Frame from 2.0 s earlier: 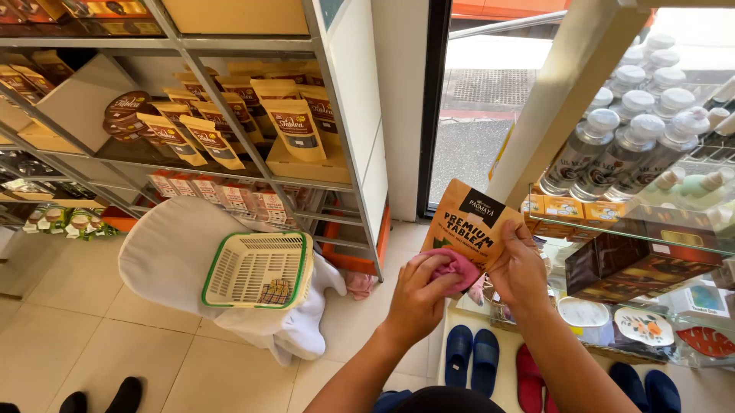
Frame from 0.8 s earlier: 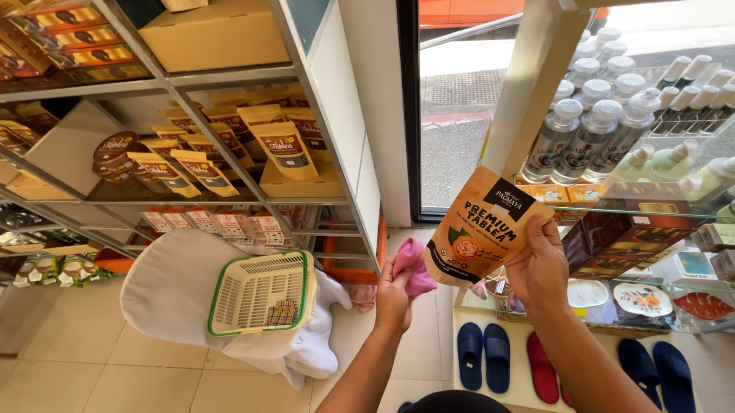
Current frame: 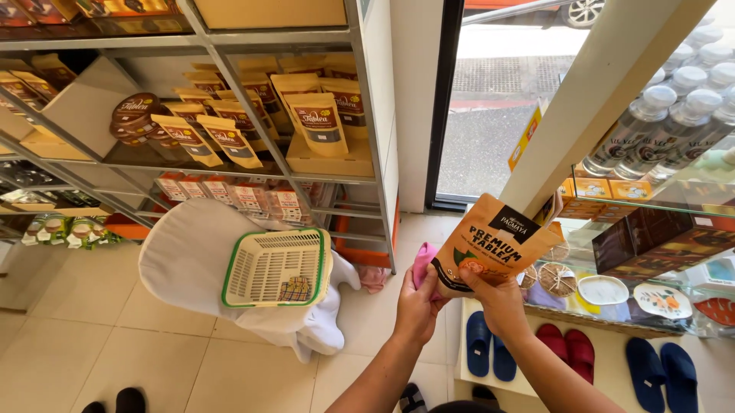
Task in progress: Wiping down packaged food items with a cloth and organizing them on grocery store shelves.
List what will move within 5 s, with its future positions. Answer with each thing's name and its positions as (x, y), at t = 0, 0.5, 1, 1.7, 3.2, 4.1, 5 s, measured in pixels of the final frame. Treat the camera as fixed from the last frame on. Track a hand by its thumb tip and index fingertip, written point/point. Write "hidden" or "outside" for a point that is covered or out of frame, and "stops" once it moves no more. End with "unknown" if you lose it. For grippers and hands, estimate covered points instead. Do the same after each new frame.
orange Premium Tablea pouch: (491, 245) (547, 230) (640, 220) (658, 230) (364, 46) outside outside
pink cloth: (424, 265) (472, 263) (543, 283) (586, 263) (342, 149) outside outside
left hand: (430, 267)/(432, 260) (491, 269)/(476, 253) (551, 291)/(534, 276) (589, 262)/(590, 245) (336, 113)/(345, 101) outside outside
right hand: (467, 271)/(469, 256) (513, 271)/(517, 250) (609, 258)/(599, 241) (651, 269)/(631, 250) (410, 81)/(392, 69) outside outside

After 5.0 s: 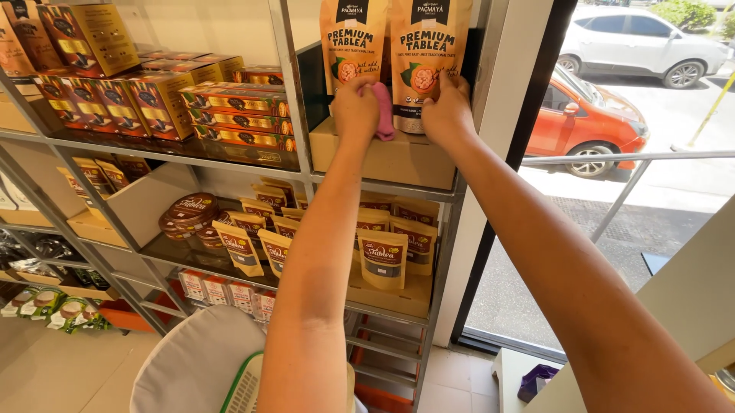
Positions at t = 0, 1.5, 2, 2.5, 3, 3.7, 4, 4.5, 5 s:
pink cloth: (382, 111) (356, 128) (357, 131) (357, 132) (354, 135) (364, 167) (369, 175) (381, 193) (459, 399)
orange Premium Tablea pouch: (353, 46) (357, 51) (357, 52) (357, 53) (348, 53) (334, 59) stops
left hand: (366, 86)/(370, 79) (348, 98)/(337, 97) (351, 100)/(341, 98) (349, 98)/(340, 91) (339, 101)/(325, 89) (347, 137)/(342, 118) (354, 147)/(352, 128) (366, 164)/(363, 146) (446, 365)/(450, 348)
right hand: (431, 100)/(448, 68) (377, 111)/(371, 94) (378, 91)/(382, 88) (382, 94)/(384, 84) (377, 117)/(374, 96) (378, 147)/(369, 128) (388, 151)/(381, 128) (398, 167)/(387, 141) (475, 379)/(456, 366)

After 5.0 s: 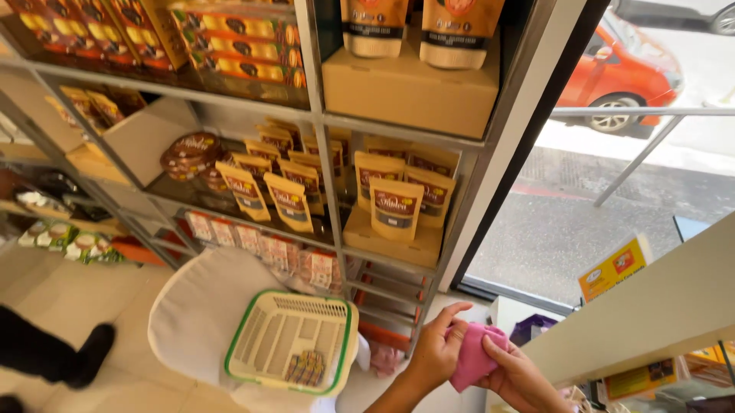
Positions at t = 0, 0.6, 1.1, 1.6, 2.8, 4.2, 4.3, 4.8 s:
pink cloth: (475, 354) (525, 400) outside (380, 330) (366, 300) (301, 328) (302, 329) (297, 319)
small tan Tablea pouch with brown label: (394, 209) (394, 209) (394, 209) (394, 209) (395, 203) (322, 310) (323, 311) (314, 301)
left hand: (465, 323)/(470, 306) outside/(510, 371) outside/(507, 381) (380, 323)/(383, 320) (371, 263)/(379, 268) (304, 301)/(307, 297) (304, 304)/(306, 300) (298, 297)/(301, 295)
right hand: (492, 335)/(472, 321) (539, 388)/(523, 378) (523, 396)/(507, 390) (447, 273)/(440, 263) (418, 194)/(417, 196) (343, 306)/(343, 307) (340, 306)/(342, 308) (329, 297)/(332, 296)

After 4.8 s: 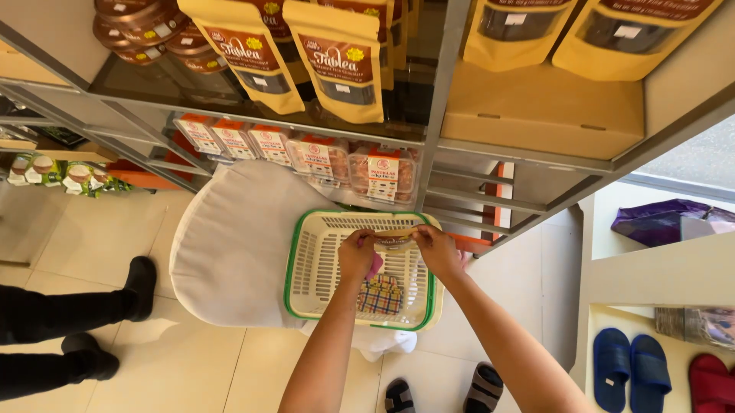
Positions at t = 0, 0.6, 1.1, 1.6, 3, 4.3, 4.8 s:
pink cloth: (374, 265) (386, 270) (454, 270) (584, 204) (646, 127) (332, 274) (326, 260)
small tan Tablea pouch with brown label: (393, 239) (397, 238) (353, 255) (353, 255) (353, 255) (345, 246) (350, 244)
small tan Tablea pouch with brown label: (629, 31) (629, 31) (629, 31) (629, 31) (696, 84) (390, 253) (392, 253)
left hand: (370, 237)/(372, 233) (383, 242)/(374, 226) (477, 235)/(476, 223) (616, 141)/(616, 128) (688, 50)/(669, 12) (328, 257)/(313, 250) (316, 238)/(313, 236)
right hand: (414, 233)/(415, 229) (426, 242)/(423, 234) (519, 242)/(509, 227) (723, 100)/outside outside (404, 255)/(404, 255) (409, 253)/(409, 254)

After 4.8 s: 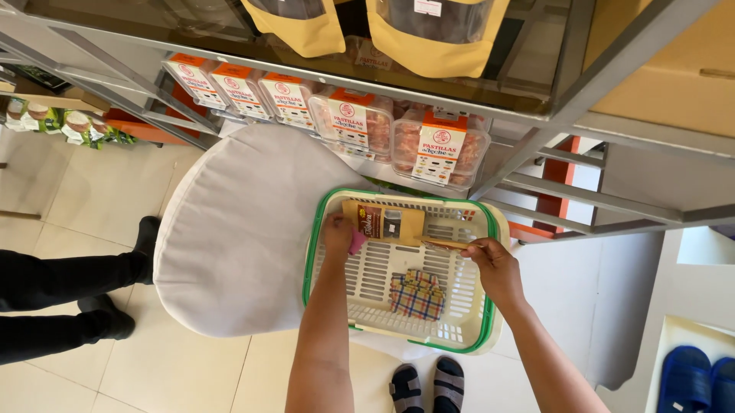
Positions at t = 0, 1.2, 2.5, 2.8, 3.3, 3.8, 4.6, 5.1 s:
pink cloth: (357, 241) hidden (455, 294) outside outside outside outside outside
small tan Tablea pouch with brown label: (384, 223) (419, 219) (403, 251) stops
small tan Tablea pouch with brown label: (446, 243) (437, 230) (452, 244) stops
left hand: (347, 216)/(343, 212) (394, 222)/(391, 215) (473, 269)/(459, 242) (602, 389)/(588, 332) outside outside outside unknown
right hand: (471, 247)/(469, 248) (459, 234)/(465, 225) (511, 279)/(516, 262) (601, 369)/(603, 331) outside outside outside unknown

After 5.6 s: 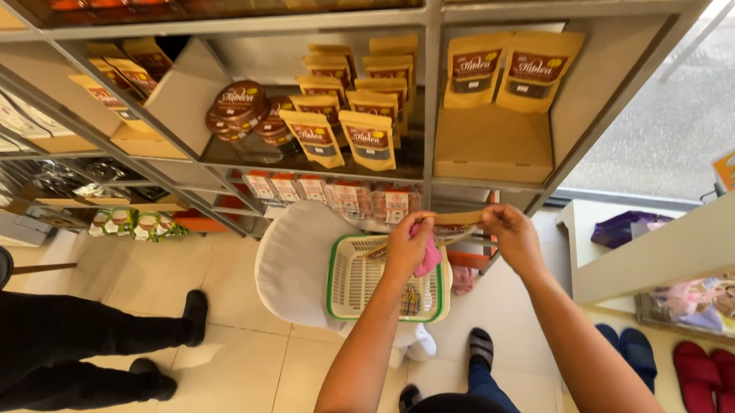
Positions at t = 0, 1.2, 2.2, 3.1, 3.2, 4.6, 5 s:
pink cloth: (426, 255) (395, 278) (396, 301) (449, 243) (467, 219) (462, 218) (406, 285)
small tan Tablea pouch with brown label: (456, 226) (408, 258) (400, 274) hidden hidden hidden hidden
small tan Tablea pouch with brown label: (535, 71) (535, 71) (535, 71) (535, 71) (535, 71) (498, 168) (439, 259)
left hand: (431, 221)/(434, 216) (391, 258)/(392, 257) (400, 289)/(392, 266) (453, 210)/(460, 201) (472, 185)/(476, 172) (472, 190)/(460, 163) (412, 255)/(414, 251)
right hand: (488, 212)/(483, 212) (421, 256)/(422, 255) (464, 276)/(462, 269) (553, 180)/(557, 165) (558, 146)/(565, 131) (535, 166)/(536, 165) (461, 262)/(460, 259)

